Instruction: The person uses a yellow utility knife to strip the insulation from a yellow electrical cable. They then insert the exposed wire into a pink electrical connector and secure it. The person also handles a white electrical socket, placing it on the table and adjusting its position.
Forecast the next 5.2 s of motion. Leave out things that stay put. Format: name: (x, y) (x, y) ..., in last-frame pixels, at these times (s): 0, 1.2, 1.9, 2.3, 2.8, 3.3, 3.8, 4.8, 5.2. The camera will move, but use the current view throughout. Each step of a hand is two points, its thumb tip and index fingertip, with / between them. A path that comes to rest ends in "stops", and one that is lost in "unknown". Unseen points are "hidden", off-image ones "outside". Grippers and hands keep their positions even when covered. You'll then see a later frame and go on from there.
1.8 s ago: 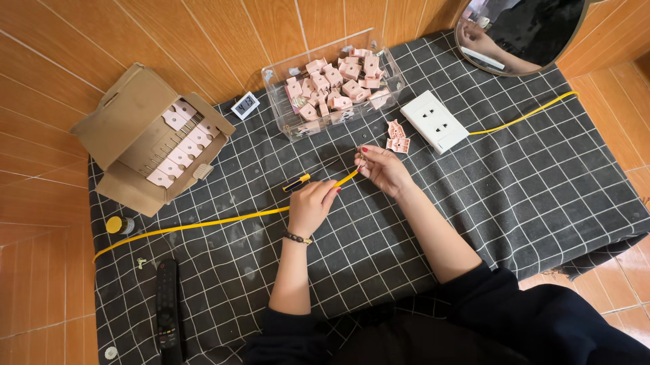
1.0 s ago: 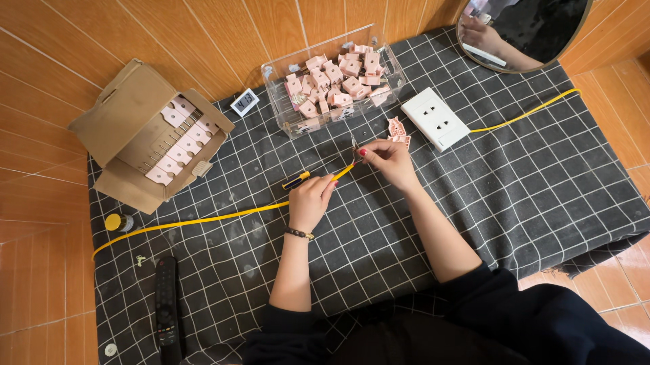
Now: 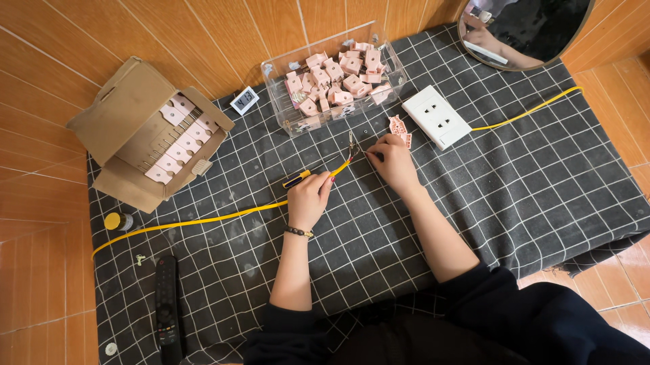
left hand: (333, 178)/(331, 171) (337, 181)/(336, 175) (336, 182)/(337, 177) (335, 181)/(335, 176) (334, 180)/(332, 174) (301, 181)/(299, 167) (297, 166)/(295, 161) (308, 168)/(308, 168) (315, 165)/(318, 160)
right hand: (363, 153)/(364, 149) (359, 147)/(357, 143) (358, 147)/(357, 143) (359, 147)/(357, 143) (358, 145)/(356, 141) (358, 142)/(355, 138) (358, 141)/(356, 137) (351, 145)/(351, 141) (349, 150)/(349, 145)

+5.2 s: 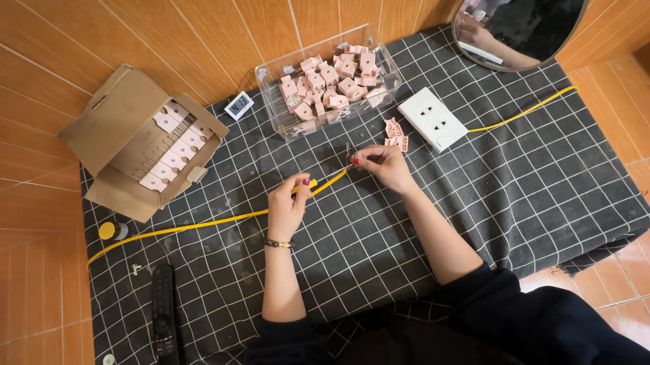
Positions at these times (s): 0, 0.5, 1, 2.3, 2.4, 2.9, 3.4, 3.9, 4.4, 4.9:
yellow-handled screwdriver: (310, 185) (309, 186) (309, 180) (306, 184) (307, 185) (309, 184) (287, 181) (283, 186) stops
left hand: (309, 172)/(312, 167) (312, 177)/(319, 172) (311, 180)/(313, 163) (305, 176)/(302, 158) (305, 173)/(311, 171) (312, 184)/(320, 184) (291, 179)/(288, 168) (327, 185)/(330, 175) (316, 183)/(317, 175) (316, 183)/(317, 176)
right hand: (343, 156)/(344, 151) (343, 155)/(343, 151) (347, 154)/(348, 149) (344, 155)/(346, 151) (345, 154)/(346, 148) (347, 154)/(348, 153) (346, 155)/(345, 153) (347, 151)/(345, 150) (384, 150)/(390, 134) (378, 143)/(382, 136)

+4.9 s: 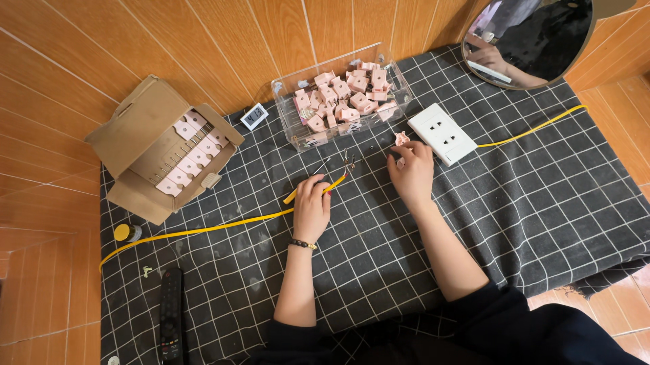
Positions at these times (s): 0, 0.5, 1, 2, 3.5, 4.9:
yellow electrical cable: (234, 224) (233, 224) (233, 223) (236, 233) (238, 239) (235, 251)
pink plug casing half: (402, 140) (394, 148) (386, 150) (371, 160) (367, 167) (341, 196)
left hand: (327, 192)/(328, 186) (327, 193)/(329, 187) (326, 192)/(329, 183) (339, 196)/(349, 183) (345, 197)/(355, 184) (338, 185)/(341, 178)
right hand: (389, 155)/(393, 148) (389, 158)/(389, 151) (388, 157)/(390, 142) (366, 164)/(364, 148) (364, 160)/(359, 155) (332, 193)/(323, 187)

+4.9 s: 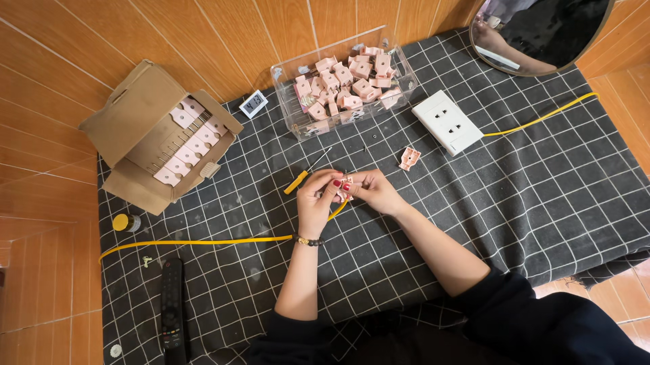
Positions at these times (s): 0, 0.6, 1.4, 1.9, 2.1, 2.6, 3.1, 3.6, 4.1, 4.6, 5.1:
pink plug casing half: (344, 187) (346, 187) (352, 176) (353, 172) (354, 171) (349, 169) (345, 173) (347, 174) (349, 176) (347, 179) (351, 175)
pink plug casing half: (409, 158) (409, 158) (409, 158) (409, 158) (406, 161) (397, 166) (343, 168) (346, 168) (347, 171) (347, 174) (353, 169)
left hand: (341, 175)/(344, 168) (345, 173)/(349, 165) (351, 182)/(344, 151) (372, 169)/(377, 144) (424, 157)/(434, 154) (400, 178)/(407, 162) (341, 179)/(343, 165) (340, 181)/(350, 167) (344, 187)/(349, 163) (339, 153)/(346, 146) (370, 150)/(370, 147)
right hand: (335, 183)/(326, 176) (331, 193)/(327, 186) (342, 168)/(336, 161) (349, 164)/(343, 161) (356, 171)/(351, 171) (350, 173)/(347, 177) (338, 169)/(331, 163) (345, 170)/(336, 163) (334, 178)/(333, 165) (333, 183)/(332, 172) (336, 179)/(335, 165)

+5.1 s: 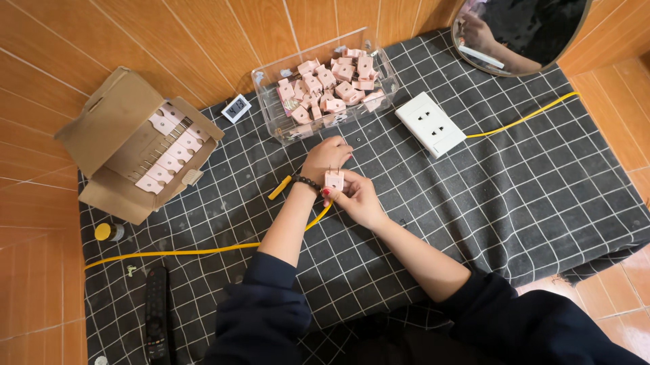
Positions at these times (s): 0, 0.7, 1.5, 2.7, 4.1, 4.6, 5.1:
yellow electrical cable: (220, 249) (220, 245) (218, 246) (218, 243) (213, 244) (216, 229) (216, 230)
yellow-handled screwdriver: (284, 182) (284, 182) (284, 182) (284, 182) (279, 184) (287, 180) (302, 189)
pink plug casing half: (334, 184) (338, 176) (322, 180) (332, 184) (329, 174) (354, 152) (354, 152)
pink plug casing half: (334, 179) (333, 175) (322, 177) (331, 181) (327, 171) (353, 149) (353, 149)
left hand: (355, 157)/(355, 153) (334, 180)/(332, 174) (332, 170)/(326, 162) (336, 181)/(331, 172) (288, 182)/(277, 164) (299, 175)/(293, 165) (316, 186)/(311, 177)
right hand: (319, 188)/(319, 174) (322, 180)/(325, 151) (322, 185)/(328, 156) (359, 157)/(360, 155) (323, 174)/(318, 169) (343, 151)/(345, 143) (342, 153)/(347, 145)

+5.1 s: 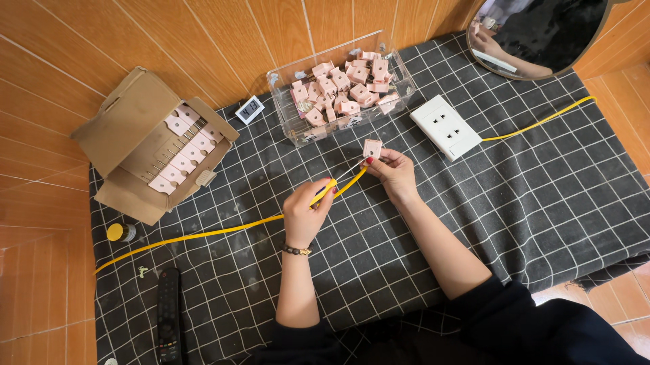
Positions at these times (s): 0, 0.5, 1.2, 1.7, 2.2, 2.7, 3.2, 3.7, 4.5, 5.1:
left hand: (335, 186)/(331, 177) (334, 184)/(334, 176) (328, 177)/(330, 174) (324, 172)/(328, 181) (327, 183)/(328, 176) (322, 183)/(316, 163) (332, 185)/(338, 173) (324, 181)/(317, 165) (327, 182)/(329, 166) (321, 177)/(313, 160)

